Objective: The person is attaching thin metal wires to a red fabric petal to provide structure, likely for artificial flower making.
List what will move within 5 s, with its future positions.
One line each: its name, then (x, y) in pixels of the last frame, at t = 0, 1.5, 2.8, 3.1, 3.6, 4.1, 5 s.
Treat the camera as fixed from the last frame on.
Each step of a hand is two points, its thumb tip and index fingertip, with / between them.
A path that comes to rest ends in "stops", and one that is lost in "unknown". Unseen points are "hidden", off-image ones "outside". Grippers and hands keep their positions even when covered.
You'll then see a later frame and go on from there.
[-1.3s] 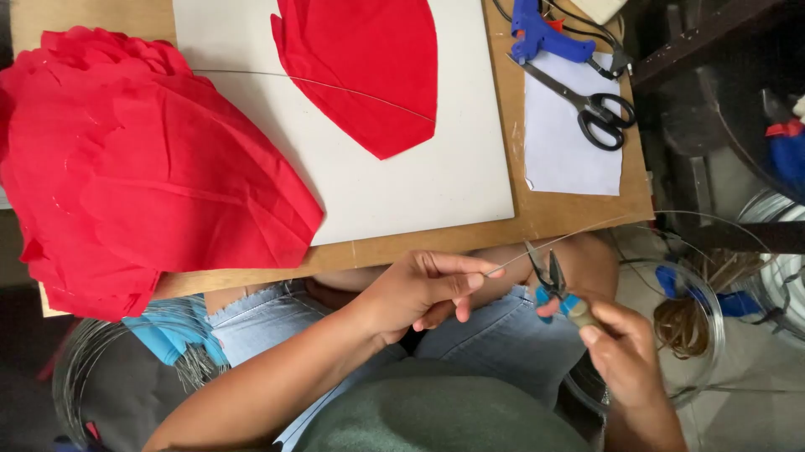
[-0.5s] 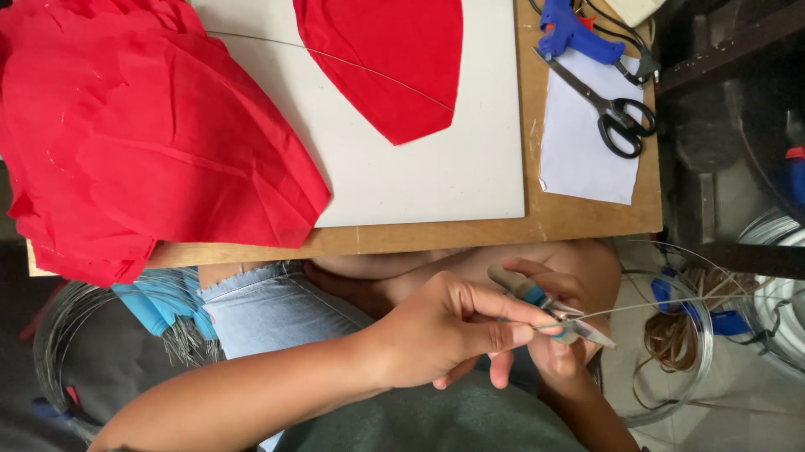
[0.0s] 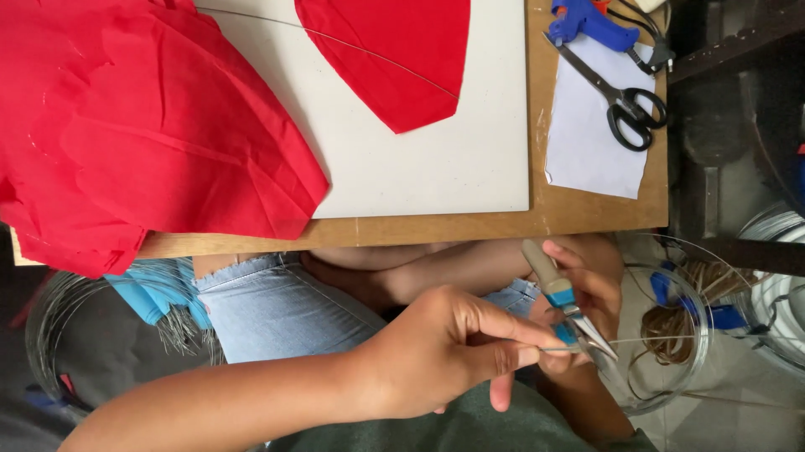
blue-handled needle-nose pliers: (572, 318) (586, 328) (587, 327) (586, 339) (571, 339) (571, 343) (501, 247)
long thin metal wire: (667, 338) (662, 314) (663, 305) (675, 389) (665, 374) (668, 373) (609, 229)
left hand: (535, 357)/(569, 350) (544, 337)/(575, 331) (547, 336)/(578, 337) (548, 354)/(572, 358) (529, 365)/(567, 368) (516, 372)/(564, 373) (466, 259)/(490, 248)
right hand: (567, 355)/(546, 314) (567, 361)/(551, 289) (549, 353)/(546, 314) (544, 326)/(539, 294) (563, 352)/(559, 295) (561, 361)/(567, 326) (469, 251)/(470, 222)

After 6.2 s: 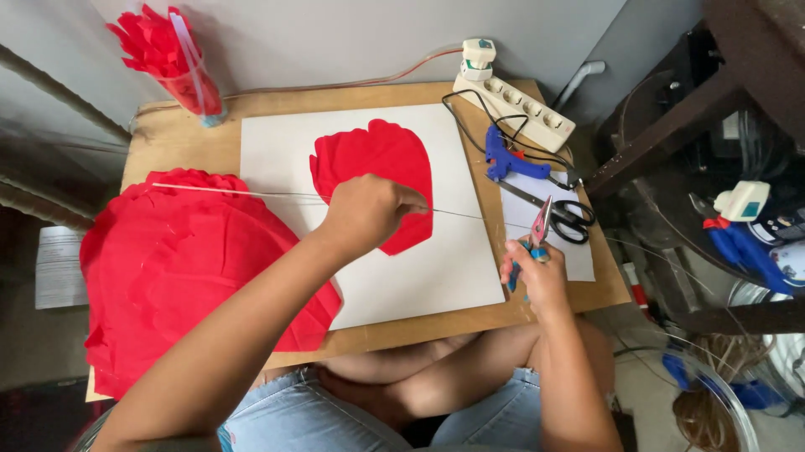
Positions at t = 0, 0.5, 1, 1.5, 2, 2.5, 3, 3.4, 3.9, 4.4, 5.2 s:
blue-handled needle-nose pliers: (532, 245) (514, 276) (415, 366) (491, 408) (423, 417) (524, 227) (536, 232) (544, 235) stops
long thin metal wire: (623, 242) (594, 259) (472, 310) (471, 351) (451, 324) (400, 350) (404, 286) (414, 216) (384, 234) (373, 248) (375, 251)
shorter thin metal wire: (314, 196) (372, 199) (396, 196) stops
left hand: (412, 208)/(421, 205) (402, 209)/(404, 206) (434, 340)/(445, 339) (439, 369)/(445, 369) (423, 381)/(436, 346) (355, 361)/(374, 354) (352, 231)/(354, 236) (354, 154)/(317, 119) (350, 170)/(351, 150) (332, 171)/(341, 157) (322, 161)/(331, 158)
right hand: (506, 239)/(510, 257) (483, 274)/(489, 294) (391, 389)/(389, 382) outside/(510, 396) (425, 446)/(424, 406) (515, 219)/(527, 238) (488, 217)/(472, 214) (415, 211)/(395, 214) (384, 227)/(367, 234) (375, 243)/(359, 249) (375, 245)/(360, 252)

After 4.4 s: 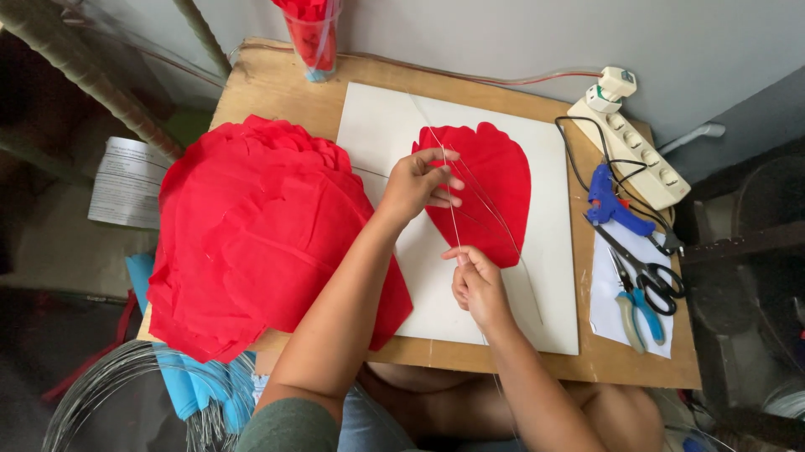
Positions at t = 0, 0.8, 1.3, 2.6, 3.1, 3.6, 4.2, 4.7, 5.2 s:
long thin metal wire: (462, 261) (463, 266) (474, 259) (491, 280) (511, 260) (511, 256) (489, 265) (482, 260) (471, 273)
left hand: (446, 170)/(457, 158) (438, 157)/(447, 156) (476, 202)/(482, 174) (490, 219)/(498, 175) (480, 207)/(484, 187) (478, 198)/(480, 170) (489, 224)/(502, 195) (481, 218)/(494, 192) (471, 205)/(478, 177)
right hand: (464, 256)/(443, 256) (462, 258)/(443, 260) (472, 241)/(451, 241) (493, 289)/(474, 287) (555, 351)/(531, 355) (539, 304)/(521, 291) (502, 316)/(484, 302) (485, 294)/(468, 284) (475, 313)/(456, 304)

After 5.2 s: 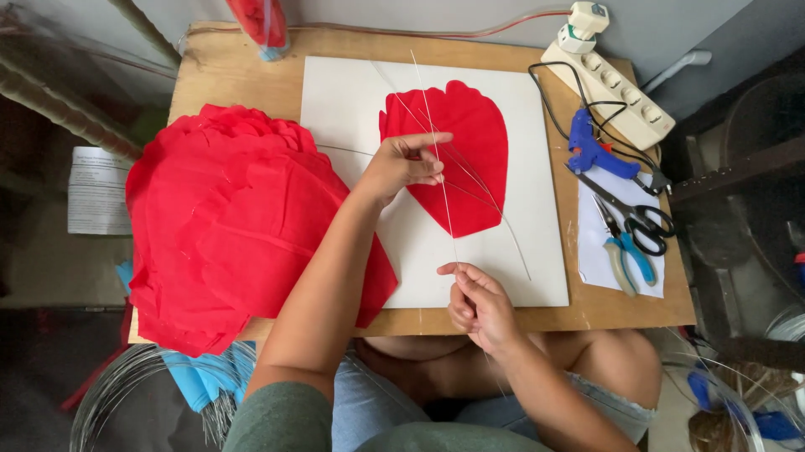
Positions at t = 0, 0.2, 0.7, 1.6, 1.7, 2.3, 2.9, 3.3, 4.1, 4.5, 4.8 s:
long thin metal wire: (452, 236) (448, 241) (449, 245) (454, 257) (459, 249) (454, 241) (443, 248) (440, 245) (552, 245) (524, 240) (527, 233)
left hand: (443, 167)/(447, 137) (432, 159)/(435, 128) (417, 148)/(425, 120) (434, 148)/(442, 138) (441, 156)/(448, 146) (438, 153)/(445, 141) (394, 129)/(399, 115) (384, 127)/(390, 110) (403, 128)/(407, 120) (418, 150)/(421, 138) (426, 166)/(431, 157)
right hand: (460, 275)/(440, 269) (460, 289)/(440, 284) (468, 291)/(447, 286) (457, 279)/(443, 255) (460, 262)/(453, 233) (454, 238)/(443, 211) (445, 262)/(434, 236) (446, 262)/(433, 237) (547, 237)/(545, 231) (508, 242)/(517, 239) (519, 236)/(519, 238)

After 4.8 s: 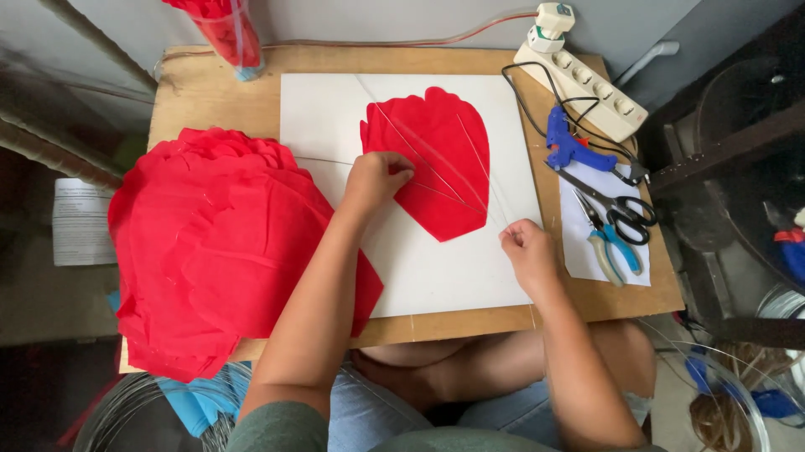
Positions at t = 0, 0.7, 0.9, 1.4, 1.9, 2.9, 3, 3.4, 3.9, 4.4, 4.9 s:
long thin metal wire: (511, 236) (498, 252) (463, 208) stops
shorter thin metal wire: (434, 172) (425, 185) (425, 187) (422, 181) (418, 185) (422, 186) (422, 187) (420, 188) (416, 191) (414, 211) (425, 200)
left hand: (408, 176)/(412, 167) (415, 157)/(422, 153) (419, 158)/(426, 154) (415, 153)/(418, 149) (414, 155)/(417, 153) (423, 169)/(424, 166) (422, 169)/(425, 168) (422, 169)/(424, 169) (402, 143)/(405, 141) (383, 134)/(390, 135) (412, 158)/(418, 160)
right hand: (505, 239)/(505, 241) (496, 246)/(497, 247) (500, 226)/(513, 211) (438, 220)/(435, 209) (434, 224)/(432, 212) (437, 224)/(434, 206) (435, 226)/(432, 208) (434, 227)/(432, 210) (436, 236)/(433, 223) (436, 259)/(434, 245) (444, 261)/(442, 239)

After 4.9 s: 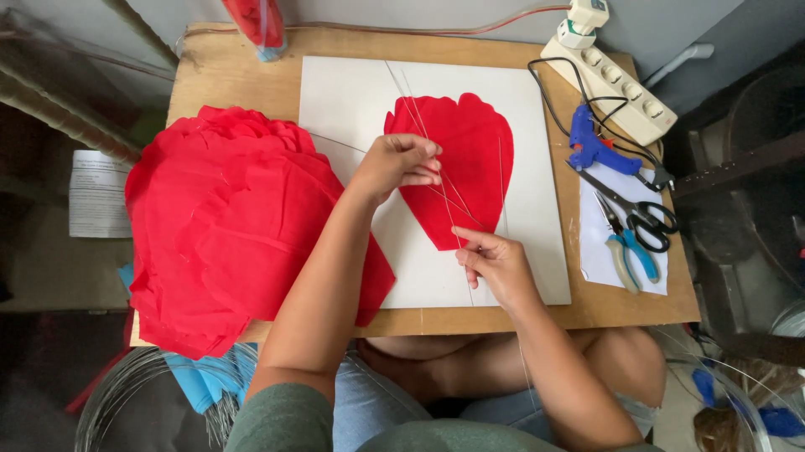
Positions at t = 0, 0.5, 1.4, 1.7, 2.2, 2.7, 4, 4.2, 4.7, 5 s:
long thin metal wire: (504, 220) (504, 220) (504, 220) (504, 220) (504, 220) (504, 220) (478, 246) (472, 247) (469, 258) (471, 260)
shorter thin metal wire: (444, 191) (445, 181) (449, 181) (449, 182) (446, 181) (438, 192) (462, 201) (465, 210) (457, 216) (457, 224)
left hand: (433, 147)/(439, 149) (447, 169)/(451, 162) (447, 165)/(451, 160) (449, 167)/(452, 162) (446, 164)/(447, 161) (427, 145)/(431, 142) (451, 164)/(452, 156) (452, 163)/(452, 155) (437, 146)/(438, 139) (441, 154)/(439, 144)
right hand: (458, 254)/(458, 232) (458, 246)/(460, 224) (453, 239)/(452, 223) (454, 243)/(453, 229) (449, 249)/(448, 234) (458, 273)/(454, 258) (473, 226)/(469, 233) (470, 232)/(466, 234) (468, 251)/(464, 251) (467, 253)/(463, 253)

